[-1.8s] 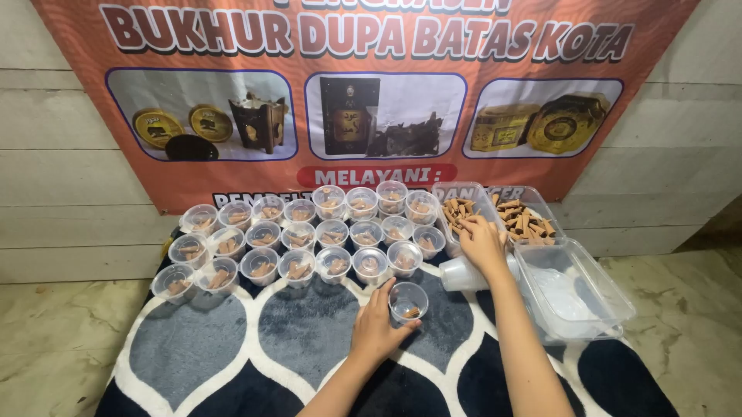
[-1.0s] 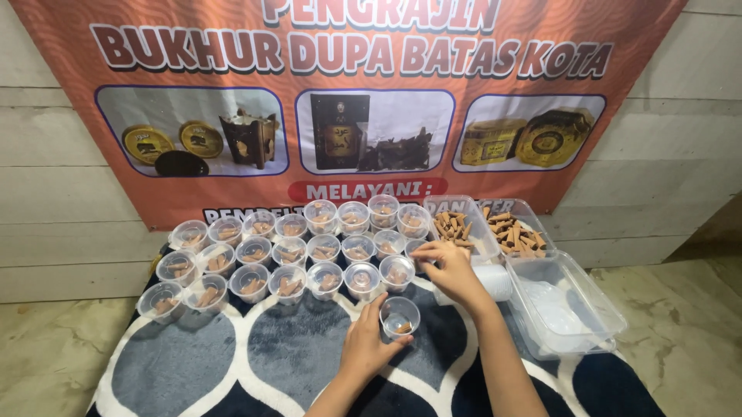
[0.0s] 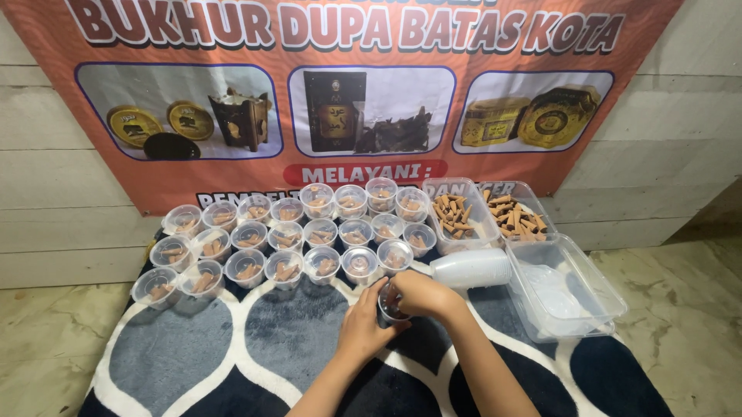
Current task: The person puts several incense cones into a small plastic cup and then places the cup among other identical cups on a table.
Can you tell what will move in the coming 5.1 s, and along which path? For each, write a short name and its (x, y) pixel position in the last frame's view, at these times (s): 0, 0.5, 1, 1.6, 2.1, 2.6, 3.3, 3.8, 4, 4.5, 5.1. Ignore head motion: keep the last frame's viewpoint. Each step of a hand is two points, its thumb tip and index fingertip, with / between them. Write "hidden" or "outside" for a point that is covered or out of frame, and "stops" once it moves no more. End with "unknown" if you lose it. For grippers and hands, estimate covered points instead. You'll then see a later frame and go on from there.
brown incense cone: hidden hidden hidden hidden hidden hidden (449, 225) (453, 233) (451, 233) (435, 245) (393, 303)
right hand: (405, 306)/(390, 313) (406, 310)/(400, 317) (422, 267)/(399, 263) (457, 228)/(452, 250) (455, 233)/(453, 260) (452, 231)/(452, 244) (447, 226)/(454, 247) (457, 236)/(449, 235) (454, 236)/(451, 235) (434, 249)/(436, 250) (408, 297)/(410, 299)

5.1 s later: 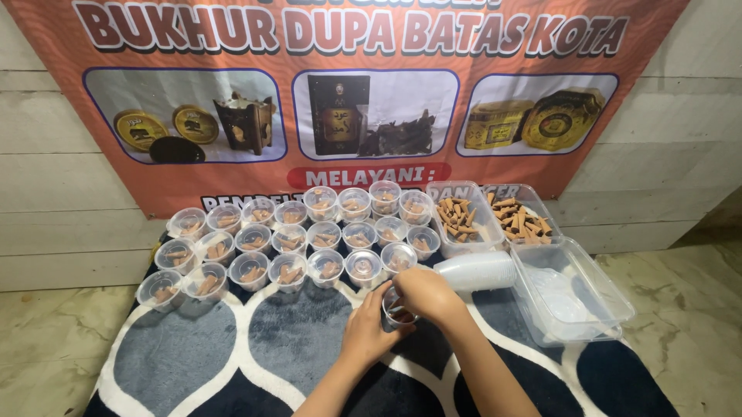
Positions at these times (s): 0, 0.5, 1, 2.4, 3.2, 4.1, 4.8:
brown incense cone: hidden hidden hidden hidden (456, 230) (408, 285) (394, 307)
right hand: (412, 301)/(413, 303) (407, 304)/(411, 303) (417, 273)/(415, 278) (461, 234)/(463, 259) (455, 227)/(461, 250) (406, 282)/(429, 294) (395, 305)/(407, 320)

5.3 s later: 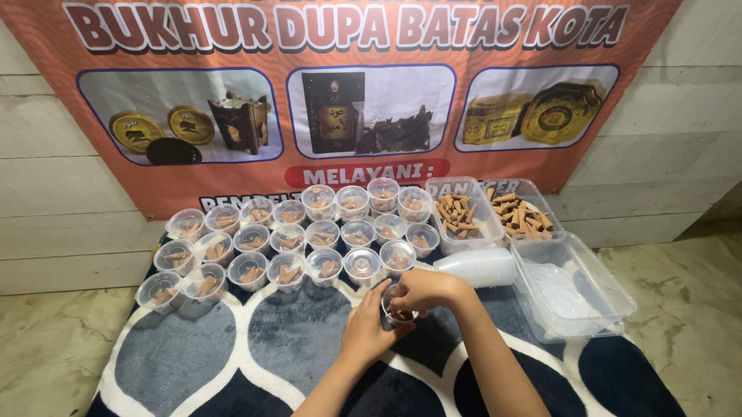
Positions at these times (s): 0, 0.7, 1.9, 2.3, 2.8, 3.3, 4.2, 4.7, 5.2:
brown incense cone: hidden hidden hidden hidden (457, 237) (412, 264) hidden hidden hidden
right hand: (394, 307)/(407, 318) (453, 219)/(454, 233) (451, 225)/(461, 241) (451, 224)/(452, 248) (457, 243)/(452, 239) (408, 276)/(406, 263) (462, 266)/(460, 246) (544, 287)/(552, 275) (556, 278)/(549, 284)

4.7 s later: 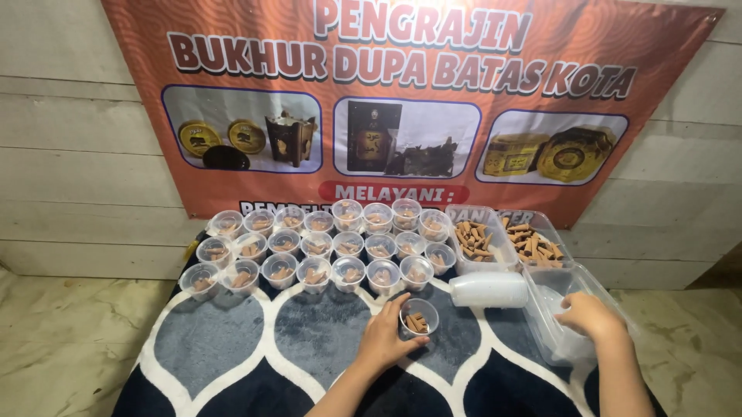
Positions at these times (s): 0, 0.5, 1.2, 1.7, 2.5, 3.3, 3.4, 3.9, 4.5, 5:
clear round plastic lid: hidden hidden (497, 298) (417, 309) (414, 307) (420, 312) (424, 315) (430, 314) (424, 324) (412, 315)
left hand: (429, 341)/(410, 294) (430, 342)/(410, 295) (429, 340)/(410, 294) (427, 333)/(404, 283) (421, 332)/(407, 282) (425, 337)/(413, 294) (425, 339)/(416, 297) (414, 337)/(413, 292) (418, 313)/(420, 309) (407, 303)/(411, 303)
right hand: (554, 316)/(563, 306) (567, 307)/(559, 313) (478, 298)/(479, 291) (428, 325)/(425, 322) (418, 332)/(420, 323) (433, 315)/(432, 300) (432, 312)/(433, 300) (435, 308)/(435, 301) (427, 310)/(422, 309) (416, 300)/(410, 302)

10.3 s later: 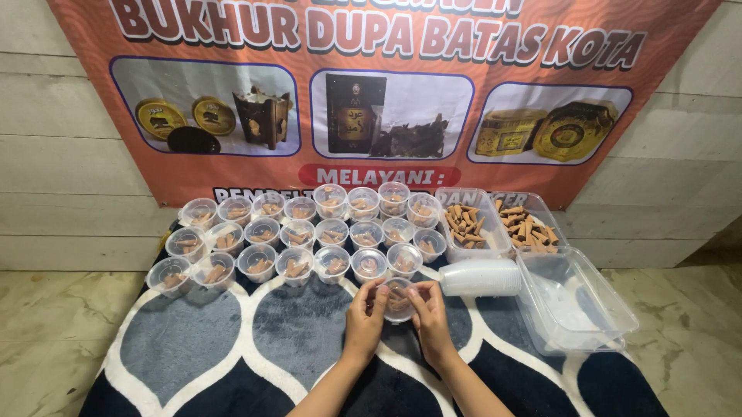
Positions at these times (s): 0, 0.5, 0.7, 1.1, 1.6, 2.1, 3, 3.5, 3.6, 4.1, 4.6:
right hand: (410, 292)/(411, 290) (399, 296)/(396, 287) (400, 298)/(397, 287) (400, 297)/(398, 289) (401, 296)/(401, 289) (414, 291)/(414, 292) (397, 300)/(396, 289) (396, 301)/(397, 289) (398, 300)/(397, 288) (405, 295)/(411, 291) (395, 300)/(395, 288)

